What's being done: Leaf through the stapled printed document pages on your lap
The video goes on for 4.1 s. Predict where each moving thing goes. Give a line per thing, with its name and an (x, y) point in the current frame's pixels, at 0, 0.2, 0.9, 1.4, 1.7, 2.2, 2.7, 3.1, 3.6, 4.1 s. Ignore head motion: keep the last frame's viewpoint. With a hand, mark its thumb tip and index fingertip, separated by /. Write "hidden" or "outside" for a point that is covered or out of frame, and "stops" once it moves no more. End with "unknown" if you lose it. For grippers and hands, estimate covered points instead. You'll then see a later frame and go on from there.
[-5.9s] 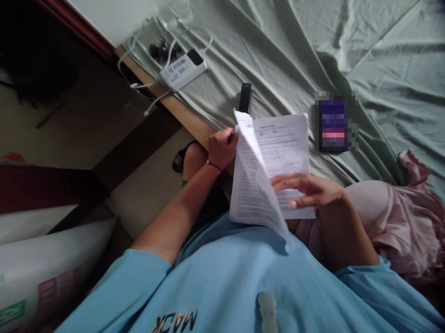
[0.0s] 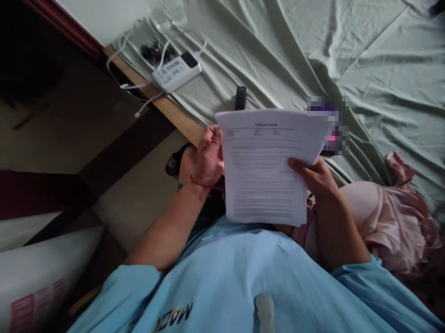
stapled printed document: (268, 166) (273, 155) (260, 154) (268, 151) (269, 151) (267, 150) (267, 151) stops
left hand: (220, 128)/(228, 133) (241, 150)/(245, 150) (241, 157)/(242, 154) (252, 175)/(252, 170) (245, 176)/(233, 160) (257, 206)/(262, 183) (260, 206)/(265, 185) (266, 215)/(270, 190) (233, 194)/(229, 205) (229, 188)/(223, 195)
right hand: (291, 163)/(288, 158) (297, 159)/(292, 155) (299, 152)/(288, 152) (298, 151)/(289, 156) (288, 159)/(283, 161) stops

